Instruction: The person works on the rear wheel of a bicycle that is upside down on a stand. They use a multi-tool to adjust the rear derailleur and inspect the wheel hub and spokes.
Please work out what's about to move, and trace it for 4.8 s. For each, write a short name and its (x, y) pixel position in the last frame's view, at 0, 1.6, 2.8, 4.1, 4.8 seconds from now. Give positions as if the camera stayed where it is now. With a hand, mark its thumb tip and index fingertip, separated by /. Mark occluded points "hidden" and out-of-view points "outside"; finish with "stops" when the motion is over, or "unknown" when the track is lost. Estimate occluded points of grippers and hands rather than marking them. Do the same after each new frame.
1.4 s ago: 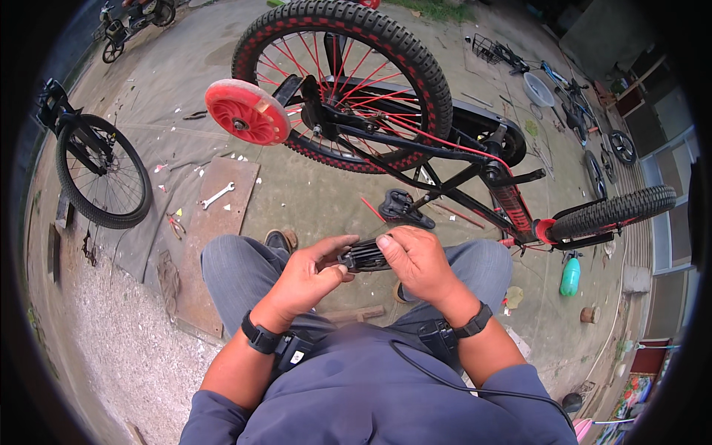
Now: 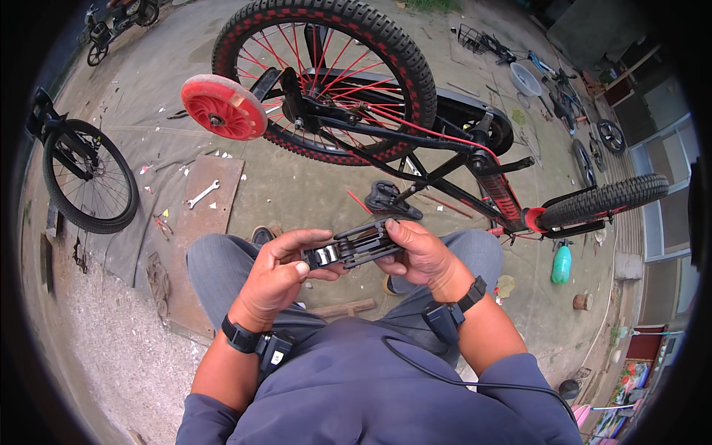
black folding multi-tool: (356, 247) (350, 246) (337, 241) (326, 250) (346, 237)
left hand: (307, 266)/(329, 233) (303, 271)/(318, 238) (315, 258)/(314, 225) (337, 263)/(334, 238) (328, 258)/(324, 229)
right hand: (388, 216)/(371, 248) (363, 228)/(351, 235) (370, 241)/(355, 235) (337, 258)/(318, 233) (383, 217)/(378, 198)

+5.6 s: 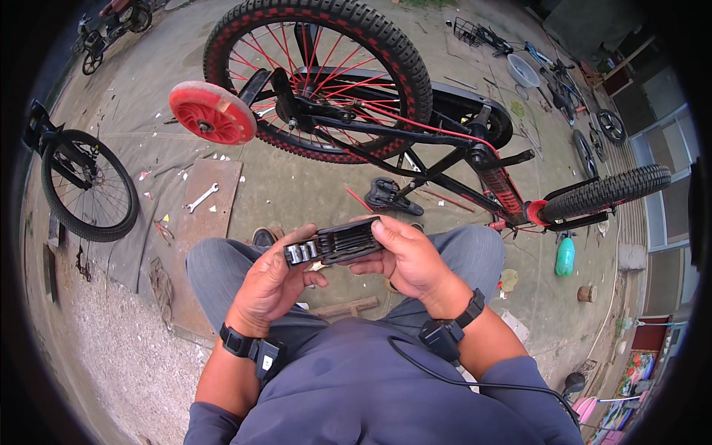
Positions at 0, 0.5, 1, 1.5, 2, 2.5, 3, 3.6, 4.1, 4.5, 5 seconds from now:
black folding multi-tool: (340, 243) (345, 250) (327, 254) (336, 245) (344, 249) (342, 259) (346, 256) (353, 248) (348, 249) (342, 256) (338, 261)
left hand: (274, 256)/(313, 227) (298, 280)/(323, 225) (336, 265)/(325, 229) (315, 249)/(308, 216) (309, 239)/(334, 231) (310, 256)/(325, 229) (295, 250)/(325, 234) (314, 263)/(329, 239) (324, 265)/(323, 252) (326, 268)/(324, 254) (339, 273)/(326, 262)
right hand: (377, 219)/(349, 226) (380, 218)/(349, 225) (354, 234)/(327, 235) (345, 247)/(337, 232) (351, 263)/(342, 235) (351, 268)/(344, 240) (352, 271)/(346, 243) (351, 269)/(352, 244) (349, 269)/(348, 247) (348, 254)/(347, 238) (350, 253)/(342, 239)

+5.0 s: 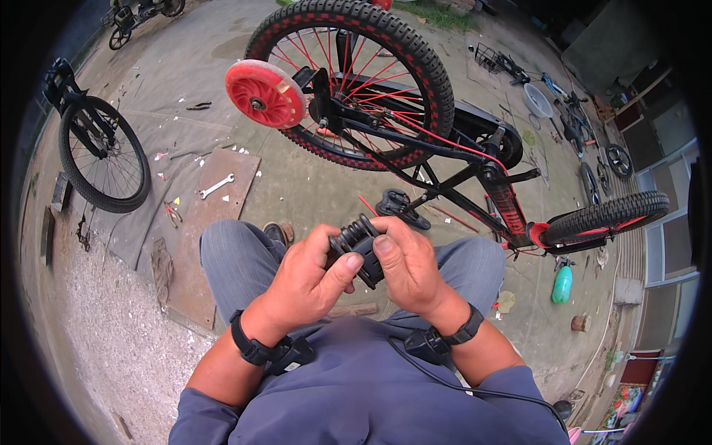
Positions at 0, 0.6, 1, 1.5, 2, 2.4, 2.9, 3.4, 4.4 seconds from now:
black folding multi-tool: (359, 247) (359, 240) (356, 255) (360, 261) (358, 252) (359, 251) (347, 249) (307, 259) (348, 328)
left hand: (360, 258)/(347, 249) (352, 253)/(333, 246) (351, 284)/(335, 227) (352, 295)/(343, 234) (349, 283)/(340, 228) (356, 275)/(347, 231) (350, 270)/(337, 230) (313, 238)/(322, 237) (353, 346)/(343, 328)
right hand: (373, 239)/(365, 227) (349, 279)/(363, 225) (362, 301)/(370, 234) (359, 299)/(371, 235) (369, 290)/(372, 224) (368, 265)/(366, 229) (388, 225)/(357, 230) (459, 221)/(437, 219) (341, 329)/(342, 328)

